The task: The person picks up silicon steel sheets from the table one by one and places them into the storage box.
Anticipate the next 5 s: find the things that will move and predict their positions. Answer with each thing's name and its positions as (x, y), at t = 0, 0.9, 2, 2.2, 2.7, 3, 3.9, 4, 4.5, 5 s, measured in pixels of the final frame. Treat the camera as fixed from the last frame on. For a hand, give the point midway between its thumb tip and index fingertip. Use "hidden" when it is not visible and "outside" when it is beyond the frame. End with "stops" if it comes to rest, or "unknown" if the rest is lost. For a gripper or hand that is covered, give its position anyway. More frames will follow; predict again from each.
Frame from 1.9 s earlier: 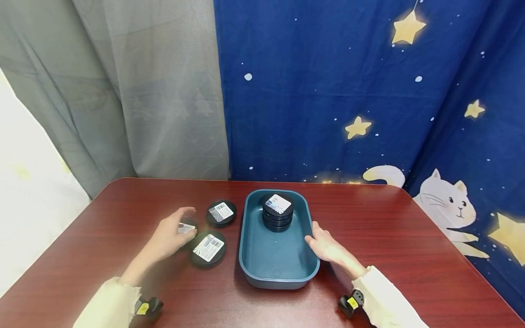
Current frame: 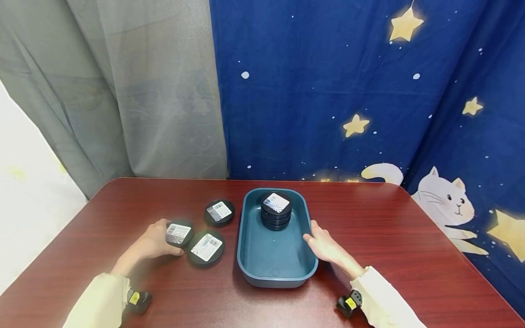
round black labeled sheet pack: (178, 233) (173, 220) (202, 218) (210, 220) (231, 229) (246, 233) (276, 238) (278, 239) (282, 244) (282, 248)
left hand: (170, 240) (165, 221) (198, 219) (207, 221) (228, 229) (243, 233) (271, 238) (273, 239) (276, 244) (275, 249)

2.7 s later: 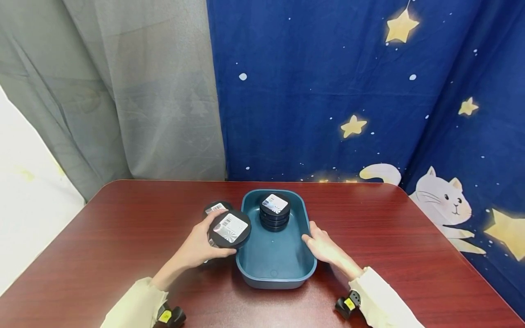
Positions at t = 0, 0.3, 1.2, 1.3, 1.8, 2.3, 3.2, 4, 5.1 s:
round black labeled sheet pack: (230, 230) (245, 233) (275, 239) (277, 240) (281, 245) (281, 249) (277, 257) stops
left hand: (227, 230) (242, 234) (270, 239) (272, 240) (275, 245) (273, 250) (267, 258) (260, 226) (202, 229)

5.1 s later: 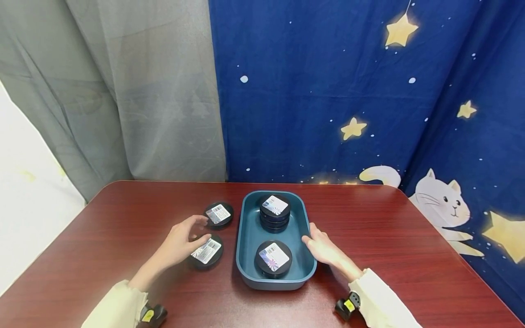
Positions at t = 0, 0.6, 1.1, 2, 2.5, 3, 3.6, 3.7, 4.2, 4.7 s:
round black labeled sheet pack: (207, 252) (207, 252) (206, 251) (205, 250) (204, 248) (206, 246) (213, 236) (215, 236) (221, 231) (233, 227)
left hand: (203, 229) (198, 251) (198, 256) (196, 256) (195, 251) (199, 247) (207, 237) (209, 236) (218, 232) (231, 228)

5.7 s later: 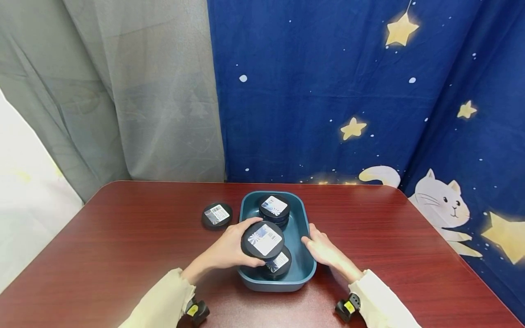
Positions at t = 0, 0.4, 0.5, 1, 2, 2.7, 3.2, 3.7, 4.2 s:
round black labeled sheet pack: (263, 241) (270, 247) (271, 248) (276, 253) stops
left hand: (259, 241) (265, 247) (266, 248) (270, 252) (271, 256) (270, 255) (268, 240) (245, 222) (215, 216)

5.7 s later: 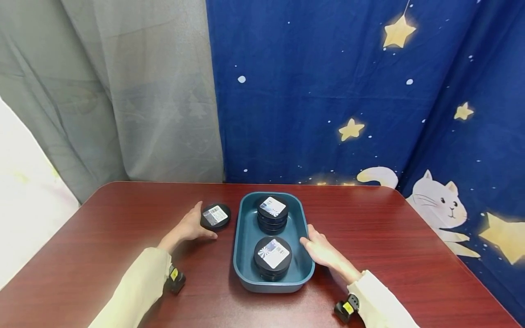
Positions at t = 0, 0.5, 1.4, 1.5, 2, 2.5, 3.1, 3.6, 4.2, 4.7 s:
round black labeled sheet pack: (215, 217) (216, 216) (215, 217) (214, 217) (211, 214) (211, 211) (221, 210) (233, 216) (254, 227) (266, 236)
left hand: (202, 219) (207, 220) (205, 220) (204, 220) (203, 216) (205, 211) (215, 211) (230, 217) (250, 228) (261, 236)

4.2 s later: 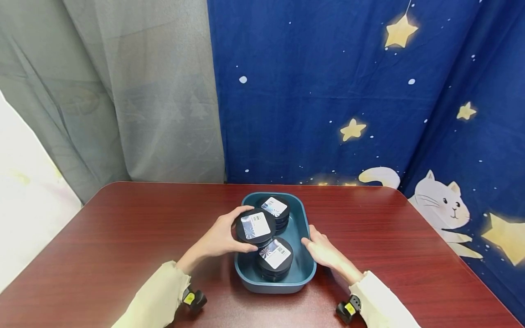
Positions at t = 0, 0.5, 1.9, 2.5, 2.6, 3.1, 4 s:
round black labeled sheet pack: (255, 227) (267, 236) (275, 247) stops
left hand: (251, 228) (262, 237) (270, 249) stops

